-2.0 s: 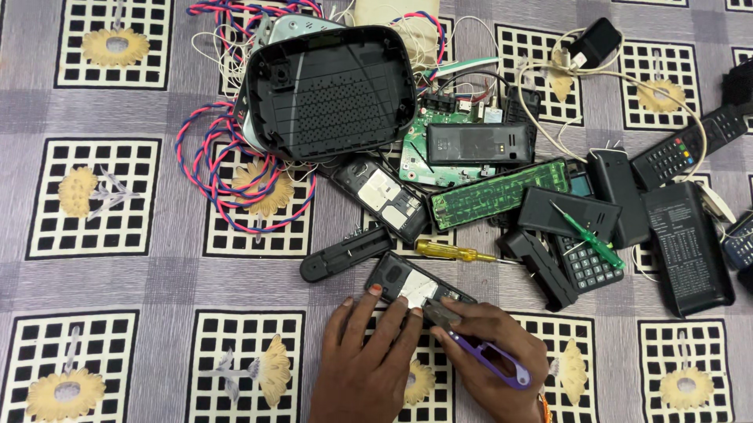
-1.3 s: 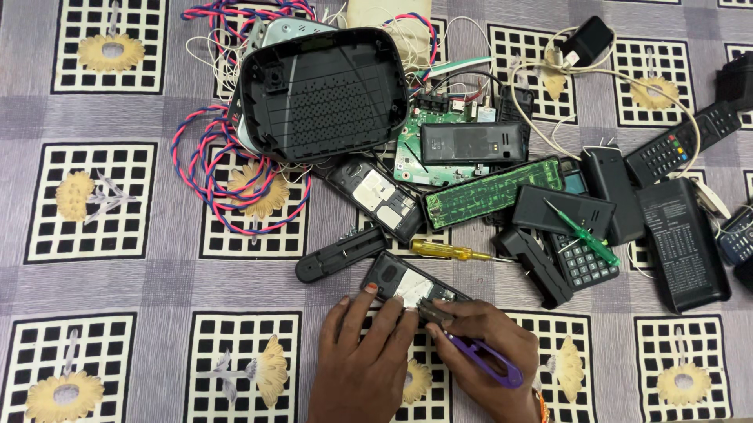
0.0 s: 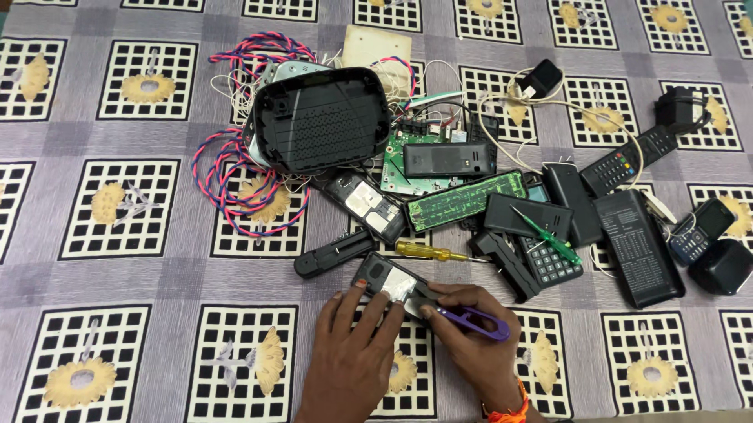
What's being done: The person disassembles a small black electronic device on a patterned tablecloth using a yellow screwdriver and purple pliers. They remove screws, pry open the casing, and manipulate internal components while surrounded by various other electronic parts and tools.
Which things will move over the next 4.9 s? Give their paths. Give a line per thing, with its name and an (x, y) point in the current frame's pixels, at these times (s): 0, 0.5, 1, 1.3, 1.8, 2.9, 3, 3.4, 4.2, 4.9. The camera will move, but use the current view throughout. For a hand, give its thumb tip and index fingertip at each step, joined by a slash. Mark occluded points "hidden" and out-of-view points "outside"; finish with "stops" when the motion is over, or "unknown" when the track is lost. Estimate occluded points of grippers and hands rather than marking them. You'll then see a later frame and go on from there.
purple-handled snips: (464, 318) (469, 317) (469, 317) (471, 317) (466, 318) (479, 316) (476, 318) (471, 319) (468, 321) (457, 340)

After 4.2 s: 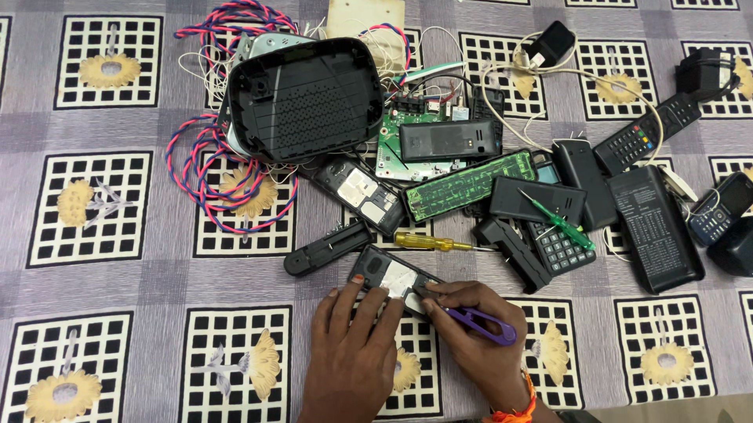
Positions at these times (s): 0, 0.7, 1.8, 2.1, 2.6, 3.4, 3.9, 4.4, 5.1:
black mobile phone with open back: (399, 280) (401, 281) (400, 281) (400, 279) (399, 280) (401, 280) (407, 286) (409, 298) (405, 306)
purple-handled snips: (471, 320) (459, 341) (470, 325) (469, 317) (464, 327) (478, 320) (509, 304) (504, 345) (501, 331)
left hand: (393, 337)/(396, 301) (395, 341)/(395, 303) (394, 342)/(398, 302) (395, 341)/(398, 302) (394, 341)/(397, 302) (394, 341)/(397, 302) (393, 340)/(399, 307) (378, 330)/(397, 313) (397, 342)/(404, 320)
right hand: (430, 306)/(441, 303) (421, 315)/(434, 314) (430, 307)/(446, 308) (430, 306)/(443, 302) (427, 309)/(441, 308) (434, 306)/(451, 309) (474, 294)/(485, 283) (494, 345)/(478, 316) (564, 285)/(543, 265)

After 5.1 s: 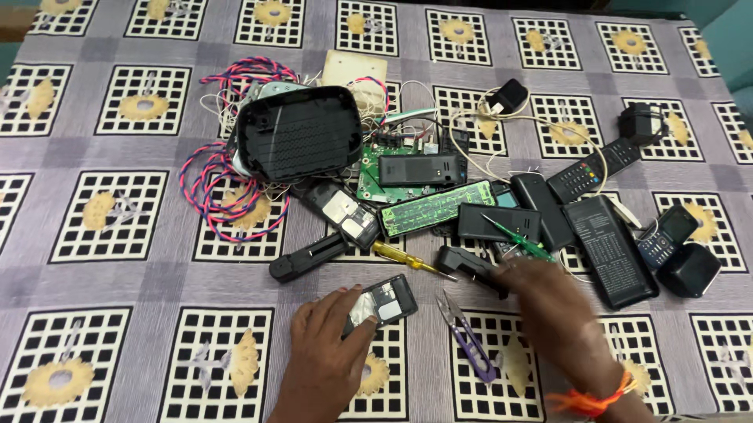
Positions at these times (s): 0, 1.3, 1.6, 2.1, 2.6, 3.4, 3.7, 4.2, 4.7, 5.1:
green screwdriver: (519, 240) (429, 287) (421, 305) (413, 345) (396, 341) (396, 343) (397, 344) (399, 344) (394, 344) (394, 339)
left hand: (365, 341)/(371, 319) (349, 339)/(362, 317) (346, 341)/(359, 321) (345, 344)/(360, 319) (347, 335)/(358, 319) (350, 334)/(359, 321) (351, 336)/(360, 320) (351, 335)/(362, 320) (353, 337)/(362, 325) (353, 343)/(363, 322)
right hand: (518, 289)/(496, 267) (444, 282)/(444, 259) (422, 308)/(427, 286) (411, 353)/(425, 345) (403, 362)/(407, 357) (396, 367)/(399, 361) (399, 366)/(399, 355) (397, 363)/(402, 365) (393, 363)/(401, 373) (393, 368)/(394, 354)

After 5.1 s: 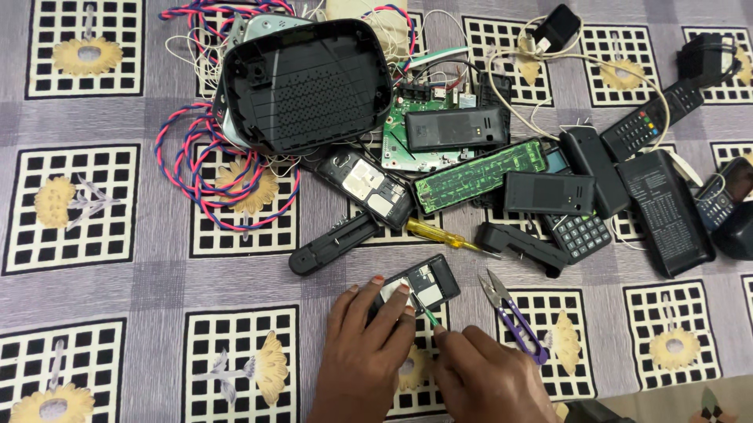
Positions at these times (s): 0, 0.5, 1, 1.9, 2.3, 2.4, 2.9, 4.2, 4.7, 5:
green screwdriver: (438, 325) (453, 314) (445, 326) (442, 321) (437, 311) (442, 310) (457, 305) hidden hidden hidden
right hand: (443, 358)/(443, 344) (449, 329)/(441, 304) (448, 349)/(444, 332) (451, 351)/(441, 325) (457, 339)/(447, 326) (453, 325)/(436, 311) (459, 319)/(450, 305) (442, 331)/(419, 290) (438, 340)/(415, 293) (444, 327)/(418, 290)

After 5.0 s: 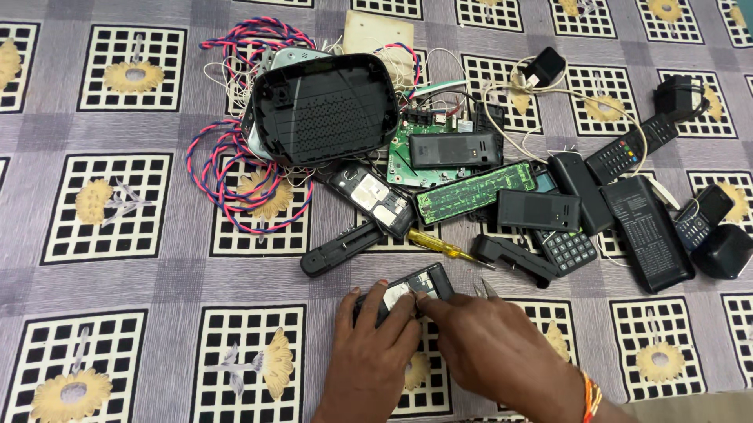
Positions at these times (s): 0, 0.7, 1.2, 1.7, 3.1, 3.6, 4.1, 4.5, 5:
right hand: (446, 333)/(422, 297) (444, 343)/(420, 293) (457, 331)/(424, 291) (454, 319)/(420, 293) (469, 312)/(426, 288) (454, 325)/(423, 288) (455, 322)/(426, 287) (456, 325)/(425, 288) (468, 311)/(423, 286)

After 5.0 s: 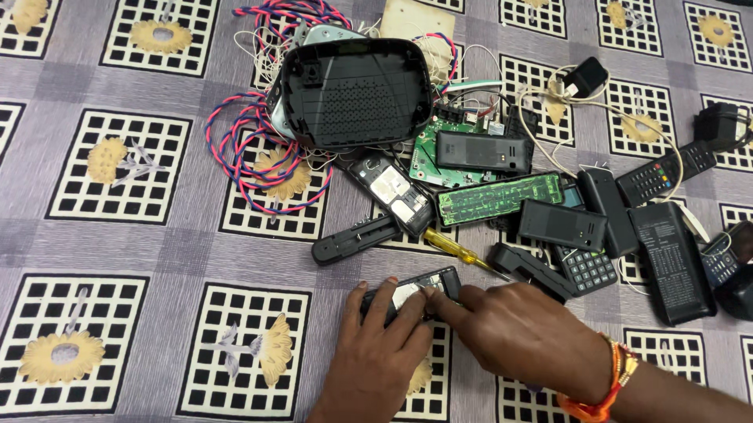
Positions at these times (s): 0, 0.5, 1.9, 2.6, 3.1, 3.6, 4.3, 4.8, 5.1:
black mobile phone with open back: (413, 294) (414, 291) (427, 301) (422, 298) stops
green screwdriver: hidden (456, 267) (499, 310) hidden hidden hidden hidden hidden hidden
left hand: (416, 344)/(416, 332) (408, 339)/(417, 323) (444, 361)/(437, 309) (445, 360)/(436, 305) (438, 359)/(430, 305) (433, 358)/(432, 305) (431, 356)/(432, 304) (434, 357)/(434, 307) (427, 360)/(436, 307)
right hand: (476, 319)/(433, 288) (463, 282)/(444, 258) (495, 314)/(471, 276) (479, 382)/(464, 331) (462, 379)/(454, 328) (451, 377)/(447, 324) (450, 373)/(446, 322) (446, 363)/(448, 324) (442, 362)/(441, 313)

